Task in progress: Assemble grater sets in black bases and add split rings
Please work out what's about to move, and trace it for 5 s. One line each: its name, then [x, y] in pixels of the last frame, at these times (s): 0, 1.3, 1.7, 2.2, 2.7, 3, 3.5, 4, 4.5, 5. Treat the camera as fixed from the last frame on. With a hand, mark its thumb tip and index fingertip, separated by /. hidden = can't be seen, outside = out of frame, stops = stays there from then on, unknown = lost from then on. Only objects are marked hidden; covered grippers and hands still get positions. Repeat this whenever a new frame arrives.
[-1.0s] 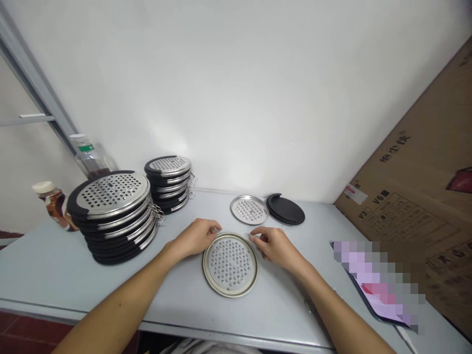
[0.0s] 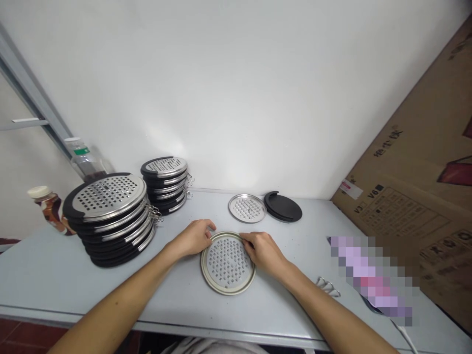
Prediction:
round perforated metal tray: [228, 263] [231, 263] [231, 263] [231, 263] [233, 264] [233, 265] [232, 263] [232, 259] [221, 252] [223, 252]
shiny slotted metal grater lid: [246, 207] [240, 227] [233, 253] [232, 256] [233, 259] [233, 260] [232, 260] [232, 255] [221, 248] [223, 248]
round black plastic base: [283, 206] [283, 206] [283, 206] [283, 206] [283, 206] [283, 206] [283, 206] [283, 206] [270, 219] [262, 226]
left hand: [208, 241]/[216, 231] [219, 218]/[217, 217] [219, 243]/[216, 234] [218, 249]/[215, 241] [222, 284]/[232, 232] [222, 285]/[233, 232] [224, 282]/[234, 231] [225, 277]/[230, 229] [210, 271]/[219, 225] [214, 282]/[220, 223]
right hand: [246, 241]/[244, 250] [265, 215]/[261, 219] [248, 235]/[247, 237] [245, 243]/[243, 238] [250, 282]/[242, 233] [250, 285]/[241, 235] [251, 273]/[243, 230] [270, 214]/[270, 202] [287, 219]/[284, 206] [279, 215]/[274, 205]

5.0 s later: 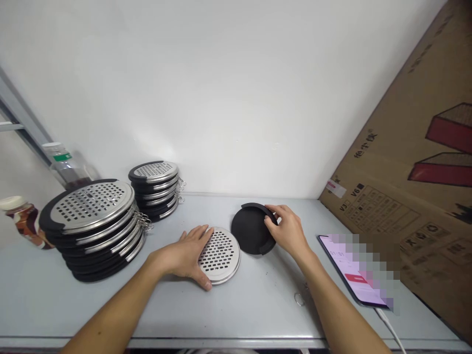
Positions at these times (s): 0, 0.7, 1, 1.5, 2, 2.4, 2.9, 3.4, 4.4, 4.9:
round perforated metal tray: [216, 258] [227, 250] [229, 250] [231, 251] [231, 250] [233, 249] hidden hidden hidden hidden
shiny slotted metal grater lid: [216, 253] [227, 246] [229, 247] [231, 248] [231, 247] [233, 243] hidden hidden hidden hidden
round black plastic base: [254, 229] [239, 246] [235, 249] [234, 250] [233, 249] [236, 247] [215, 259] [228, 270] [226, 264] [226, 264]
left hand: [207, 289]/[213, 228] [225, 283]/[229, 233] [229, 282]/[233, 235] [232, 283]/[235, 234] [229, 287]/[235, 235] [229, 272]/[237, 237] [216, 222]/[215, 218] [227, 242]/[226, 226] [315, 299]/[315, 292] [298, 285]/[304, 291]
right hand: [270, 217]/[265, 207] [249, 226]/[244, 232] [247, 229]/[240, 233] [247, 230]/[242, 237] [245, 231]/[238, 229] [246, 231]/[239, 236] [239, 229]/[239, 248] [247, 243]/[258, 259] [300, 199]/[294, 206] [326, 256]/[321, 257]

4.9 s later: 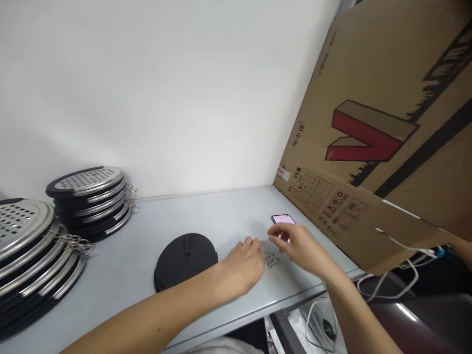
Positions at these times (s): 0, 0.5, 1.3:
small metal clip: [271, 260] [268, 257] [173, 231]
left hand: [255, 266]/[260, 270] [181, 231]/[181, 232] [172, 227]/[181, 236]
right hand: [273, 235]/[270, 236] [289, 266]/[277, 264] [194, 230]/[187, 234]

